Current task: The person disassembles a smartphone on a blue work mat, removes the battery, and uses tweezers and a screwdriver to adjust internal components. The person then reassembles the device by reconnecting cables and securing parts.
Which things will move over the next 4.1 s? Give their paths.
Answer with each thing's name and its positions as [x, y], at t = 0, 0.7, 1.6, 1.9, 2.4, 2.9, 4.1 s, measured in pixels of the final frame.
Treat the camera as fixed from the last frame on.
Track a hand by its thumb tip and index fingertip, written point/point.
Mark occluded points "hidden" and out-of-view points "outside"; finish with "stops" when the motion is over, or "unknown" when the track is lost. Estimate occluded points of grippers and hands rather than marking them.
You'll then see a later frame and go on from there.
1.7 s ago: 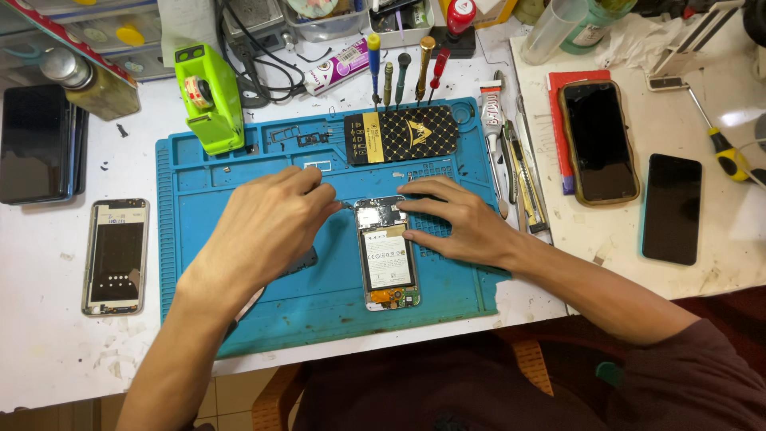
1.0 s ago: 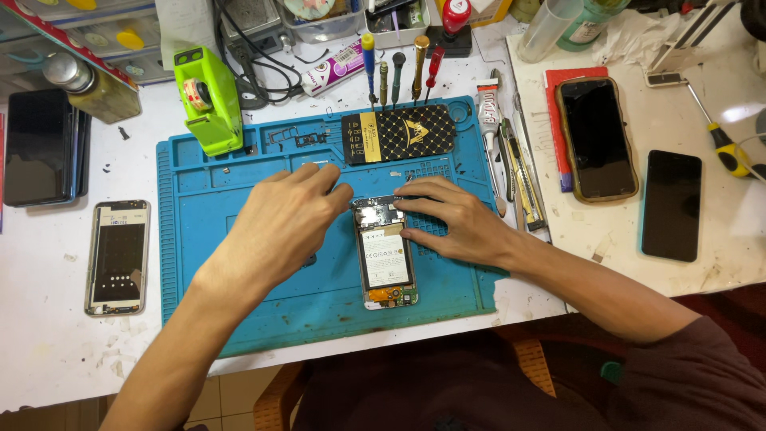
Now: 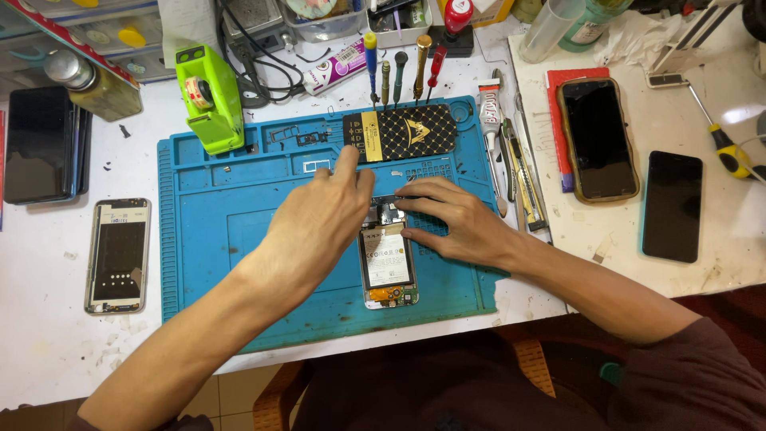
small silver precision screwdriver: hidden hidden hidden [351, 194] [365, 205] [369, 202] [364, 197]
left hand: [349, 202]/[348, 191] [344, 206]/[351, 194] [337, 208]/[352, 199] [363, 195]/[350, 197] [373, 208]/[364, 206] [375, 207]/[365, 205] [369, 199]/[357, 199]
right hand: [402, 228]/[393, 206] [401, 230]/[392, 207] [402, 228]/[394, 207] [412, 214]/[403, 203] [410, 214]/[401, 208] [418, 206]/[417, 205] [418, 198]/[414, 197]

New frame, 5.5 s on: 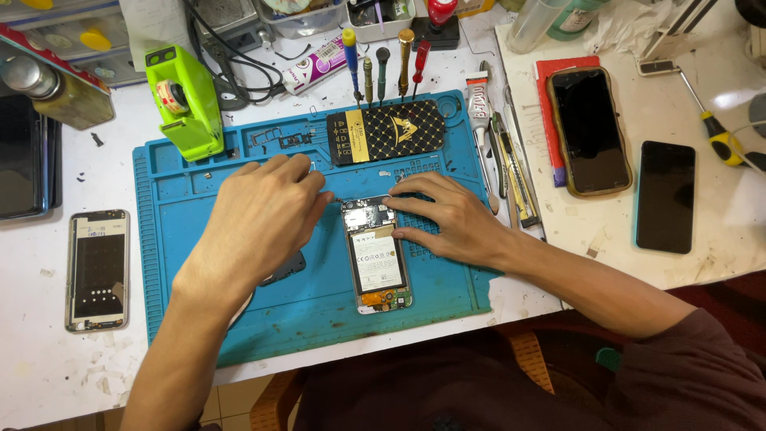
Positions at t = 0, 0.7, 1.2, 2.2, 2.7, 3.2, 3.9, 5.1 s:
left hand: [320, 193]/[317, 189] [347, 210]/[317, 190] [297, 217]/[333, 189] [333, 192]/[322, 196] [351, 194]/[318, 199] [347, 190]/[315, 182] [319, 204]/[327, 185] [326, 203]/[331, 193]

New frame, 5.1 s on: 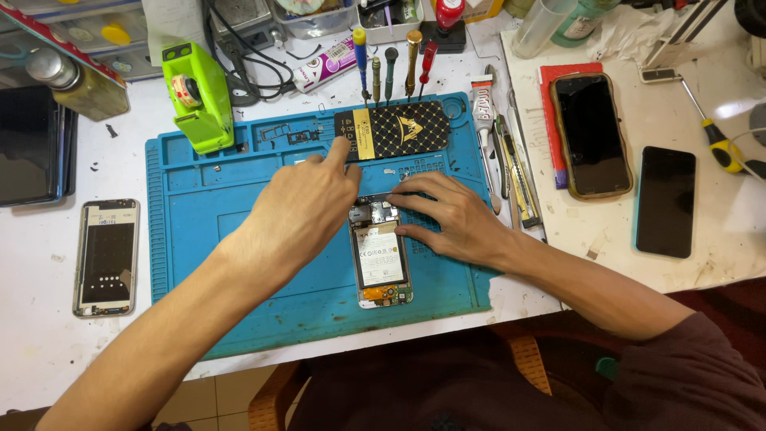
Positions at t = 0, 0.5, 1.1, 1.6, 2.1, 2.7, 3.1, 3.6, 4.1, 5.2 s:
left hand: [333, 194]/[338, 184] [341, 192]/[330, 180] [330, 186]/[329, 180] [339, 191]/[340, 180] [343, 197]/[345, 183] [339, 190]/[339, 185] [330, 175]/[328, 181] [350, 202]/[350, 195] [369, 211]/[364, 209] [366, 206]/[361, 202]
right hand: [396, 226]/[389, 202] [396, 226]/[387, 202] [395, 225]/[386, 203] [394, 227]/[387, 203] [393, 226]/[386, 202] [394, 226]/[387, 202] [395, 226]/[388, 202] [401, 215]/[391, 192] [402, 212]/[395, 209] [408, 199]/[405, 194]

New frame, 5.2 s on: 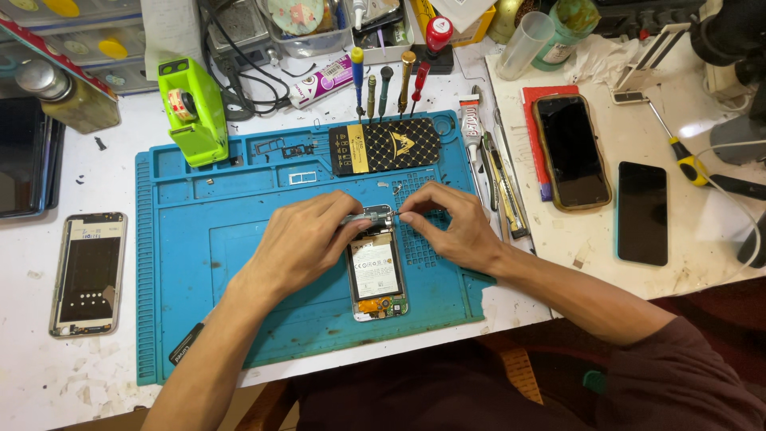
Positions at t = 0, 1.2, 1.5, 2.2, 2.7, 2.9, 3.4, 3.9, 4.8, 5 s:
small silver precision screwdriver: [359, 217] [362, 218] [365, 225] [334, 235] [341, 234] hidden hidden hidden hidden hidden
left hand: [364, 221]/[359, 217] [362, 217]/[352, 221] [368, 224]/[353, 232] [335, 235]/[307, 246] [340, 237]/[319, 240] [345, 248]/[324, 229] [302, 250]/[335, 228] [366, 236]/[340, 219] [324, 237]/[341, 220] [318, 242]/[343, 224]
right hand: [404, 214]/[402, 210] [402, 217]/[400, 216] [398, 222]/[392, 222] [395, 245]/[388, 217] [395, 245]/[388, 217] [393, 245]/[388, 217] stops

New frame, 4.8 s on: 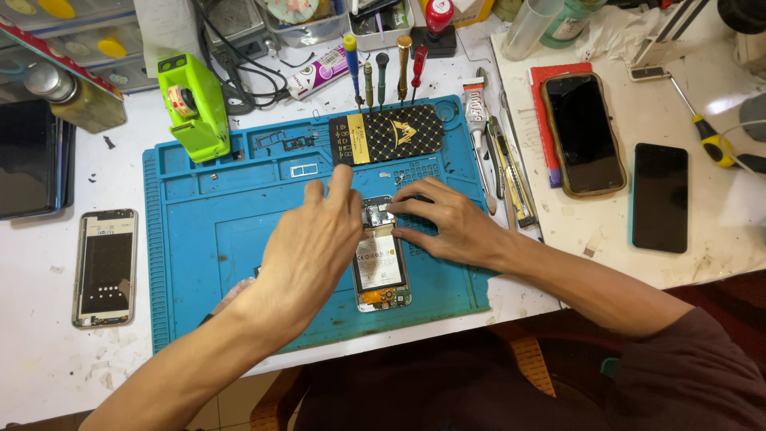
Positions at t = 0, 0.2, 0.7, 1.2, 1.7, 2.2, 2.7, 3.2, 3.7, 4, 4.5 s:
small silver precision screwdriver: hidden hidden hidden [369, 210] [365, 213] [354, 206] [359, 205] [360, 209] [365, 213] [338, 214] [345, 218]
left hand: [323, 227]/[339, 210] [317, 233]/[341, 214] [333, 226]/[346, 225] [368, 208]/[352, 212] [371, 215]/[352, 217] [359, 205]/[343, 210] [359, 203]/[342, 213] [364, 209]/[346, 213] [367, 211]/[353, 215] [342, 212]/[321, 223] [347, 216]/[333, 225]
right hand: [393, 236]/[388, 210] [392, 235]/[390, 212] [393, 235]/[391, 214] [400, 219]/[391, 214] [404, 215]/[396, 216] [406, 207]/[399, 206] [402, 210]/[396, 208] [402, 210]/[397, 209] [401, 214]/[393, 212] [395, 222]/[388, 206] [394, 224]/[387, 216]

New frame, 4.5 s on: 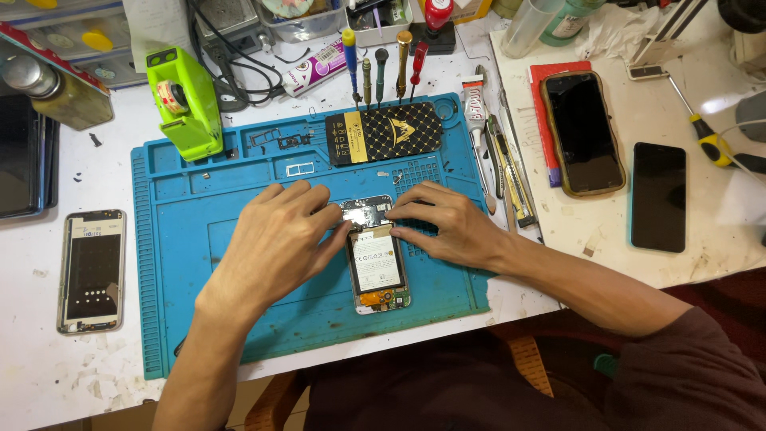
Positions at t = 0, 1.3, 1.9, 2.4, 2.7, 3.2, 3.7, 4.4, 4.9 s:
small silver precision screwdriver: [343, 221] hidden hidden hidden hidden hidden hidden [337, 179] [321, 172]
left hand: [345, 220]/[331, 228] [363, 215]/[338, 224] [342, 221]/[343, 215] [343, 223]/[345, 214] [351, 227]/[350, 219] [350, 224]/[354, 217] [355, 217]/[347, 213] [324, 171]/[315, 180] [311, 169]/[302, 177]
right hand: [393, 227]/[386, 219] [391, 236]/[390, 222] [394, 231]/[390, 224] [394, 232]/[392, 226] [393, 232]/[390, 227] [394, 231]/[390, 226] [394, 233]/[388, 207] [396, 222]/[390, 201] [396, 218]/[389, 218]

